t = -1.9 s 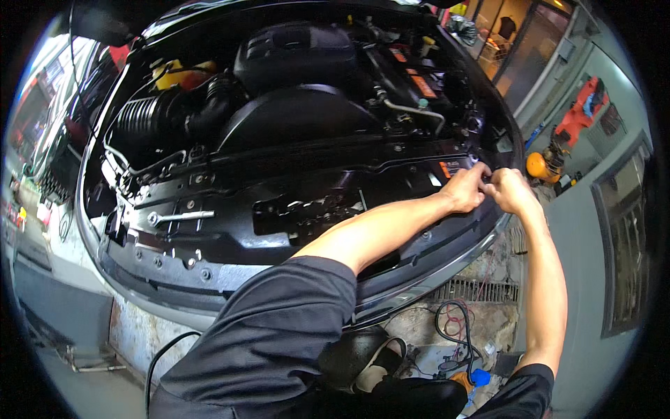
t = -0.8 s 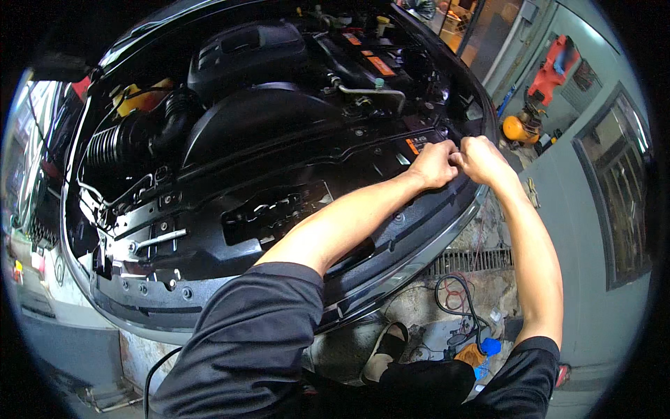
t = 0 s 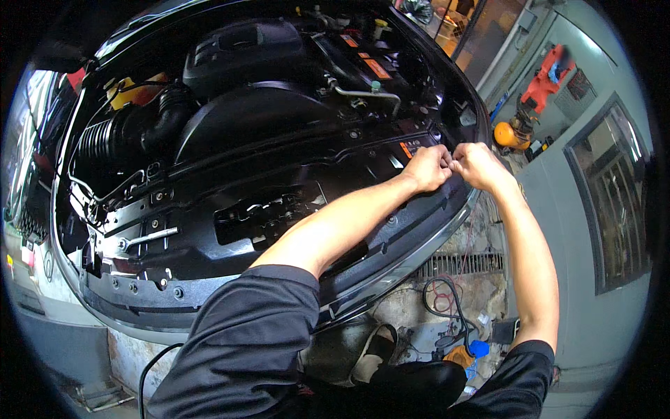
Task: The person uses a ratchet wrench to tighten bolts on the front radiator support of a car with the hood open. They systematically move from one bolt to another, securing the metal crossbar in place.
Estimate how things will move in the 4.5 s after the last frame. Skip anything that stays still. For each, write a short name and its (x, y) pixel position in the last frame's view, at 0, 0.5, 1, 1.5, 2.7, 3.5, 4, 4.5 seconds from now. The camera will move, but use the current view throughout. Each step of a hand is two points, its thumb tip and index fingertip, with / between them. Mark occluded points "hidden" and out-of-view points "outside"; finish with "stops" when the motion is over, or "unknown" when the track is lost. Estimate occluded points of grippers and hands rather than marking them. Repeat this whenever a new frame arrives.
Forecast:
chrome ratchet wrench: (148, 237) (148, 237) (148, 237) (148, 237) (140, 229) (126, 379) (141, 380) (139, 368)
metal socket: (449, 162) (447, 161) (444, 162) (436, 88) (134, 341) (138, 372) (145, 374) (165, 352)
left hand: (447, 171)/(445, 164) (446, 170)/(443, 163) (444, 169)/(441, 161) (443, 103)/(440, 101) (138, 349)/(139, 333) (137, 387)/(157, 378) (149, 388)/(155, 372) (166, 345)/(154, 342)
right hand: (450, 162)/(458, 161) (448, 161)/(457, 161) (446, 162)/(456, 160) (490, 110)/(497, 105) (152, 225)/(157, 217) (128, 372)/(162, 371) (144, 373)/(177, 382) (138, 361)/(180, 371)

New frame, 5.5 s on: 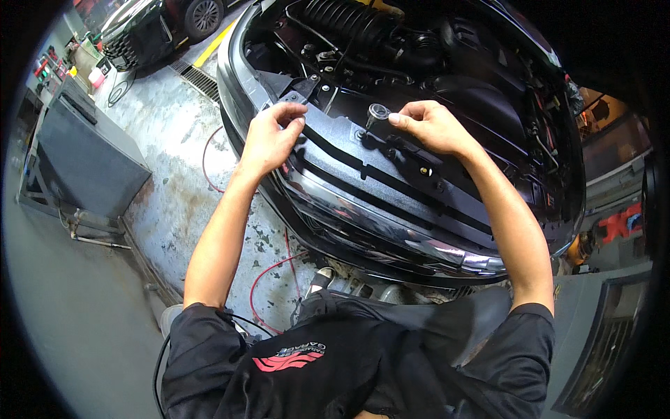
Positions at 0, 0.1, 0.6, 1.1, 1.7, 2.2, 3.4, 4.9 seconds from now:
chrome ratchet wrench: (388, 116) (384, 117) (383, 115) (383, 124) (373, 110) (379, 113) (383, 138) (395, 125)
left hand: (300, 120)/(302, 110) (300, 125)/(301, 116) (322, 121)/(323, 111) (347, 122)/(348, 111) (366, 131)/(357, 117) (366, 128)/(364, 124) (361, 129)/(362, 123) (365, 134)/(362, 129)
right hand: (389, 120)/(398, 125) (386, 121)/(395, 126) (385, 121)/(395, 123) (387, 129)/(398, 130) (374, 110)/(386, 110) (387, 120)/(397, 118) (389, 162)/(401, 162) (415, 145)/(419, 140)

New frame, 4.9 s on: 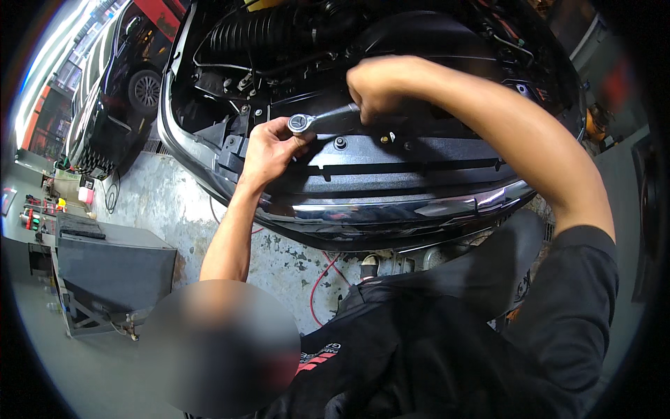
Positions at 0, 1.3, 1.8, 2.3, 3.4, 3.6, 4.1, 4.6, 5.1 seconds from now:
chrome ratchet wrench: (333, 112) (302, 92) (321, 163) (318, 146) (323, 149) (331, 103) (341, 112) (337, 137) (338, 123)
right hand: (363, 119)/(366, 112) (322, 66)/(311, 66) (345, 215)/(337, 202) (325, 201)/(352, 184) (333, 197)/(350, 190) (362, 106)/(371, 102) (380, 127)/(385, 120) (365, 169)/(376, 168) (365, 144)/(380, 134)

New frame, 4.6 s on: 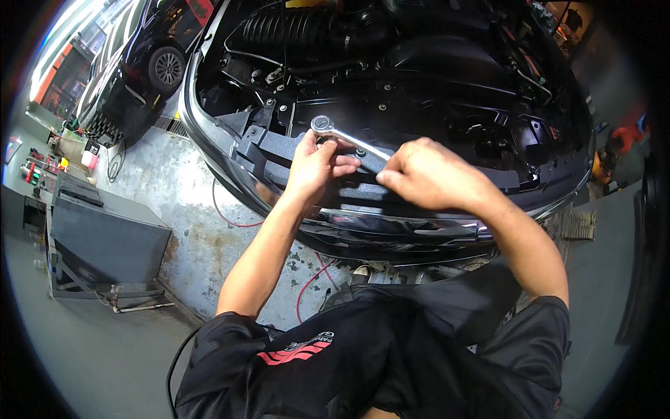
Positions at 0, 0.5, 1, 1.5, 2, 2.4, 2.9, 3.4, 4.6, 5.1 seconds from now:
chrome ratchet wrench: (361, 145) (365, 131) (370, 119) (365, 136) (370, 122) (330, 169) (348, 97) (339, 144) (329, 159) (343, 110)
left hand: (331, 135)/(334, 129) (338, 132)/(342, 134) (343, 132)/(345, 139) (341, 130)/(345, 134) (342, 136)/(345, 140) (338, 137)/(316, 134) (327, 131)/(313, 128) stops
right hand: (385, 179)/(395, 181) (389, 156)/(402, 149) (403, 143)/(402, 130) (387, 167)/(401, 161) (403, 146)/(408, 137) (327, 237)/(333, 216) (376, 97)/(380, 89) (376, 185)/(373, 168) (364, 198)/(361, 171) (387, 106)/(381, 100)

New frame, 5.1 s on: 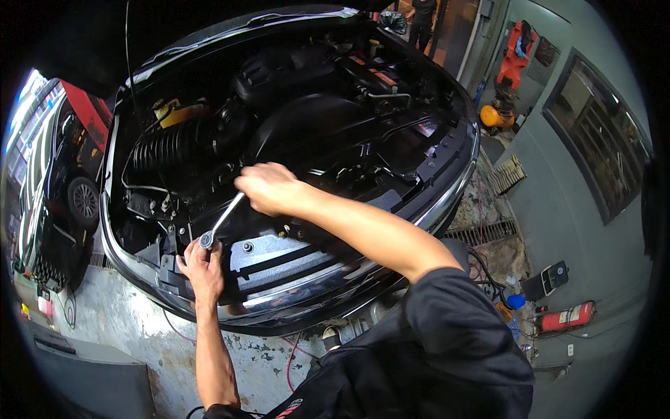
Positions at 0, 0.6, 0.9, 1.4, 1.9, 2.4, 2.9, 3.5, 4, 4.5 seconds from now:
chrome ratchet wrench: (225, 215) (233, 252) (227, 217) (218, 224) (233, 229) (221, 219) (233, 232) (248, 219) stops
left hand: (218, 247)/(212, 239) (217, 244)/(212, 237) (220, 242)/(211, 236) (195, 237)/(191, 221) (204, 197)/(215, 221) (201, 206)/(206, 222) (200, 206)/(212, 221) (233, 197)/(243, 198) (236, 200)/(241, 197) (237, 206)/(241, 201)
right hand: (255, 197)/(250, 193) (256, 260)/(266, 255) (247, 210)/(249, 202) (231, 228)/(233, 217) (235, 234)/(248, 228) (229, 224)/(235, 207) (236, 238)/(251, 229) (257, 218)/(272, 207) (257, 220)/(271, 207) (258, 218)/(269, 202)

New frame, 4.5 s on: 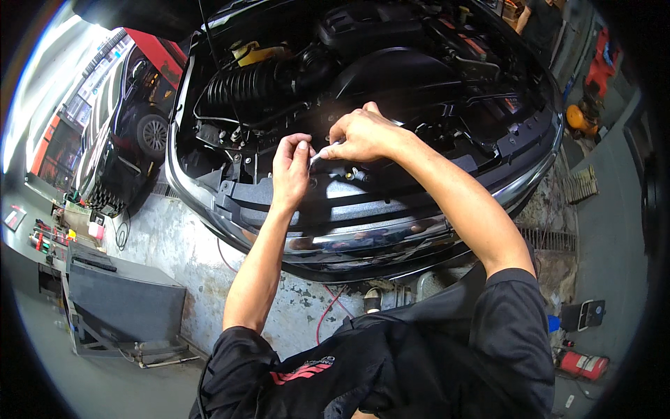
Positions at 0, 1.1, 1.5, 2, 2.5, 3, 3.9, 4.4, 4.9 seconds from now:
chrome ratchet wrench: (317, 156) (329, 175) (317, 146) (337, 188) (324, 149) (335, 180) (333, 200) (342, 143) (349, 183)
left hand: (306, 142)/(310, 138) (316, 179)/(310, 174) (314, 178)/(308, 171) (316, 181)/(312, 173) (314, 176)/(309, 169) (315, 176)/(313, 169) (322, 176)/(319, 169) (326, 169)/(323, 164) (332, 169)/(326, 164)
right hand: (325, 156)/(339, 144) (336, 184)/(342, 179) (333, 146)/(335, 134) (346, 208)/(351, 195) (343, 151)/(348, 138) (352, 195)/(369, 187) (346, 222)/(353, 205) (362, 141)/(362, 127) (361, 204)/(367, 190)

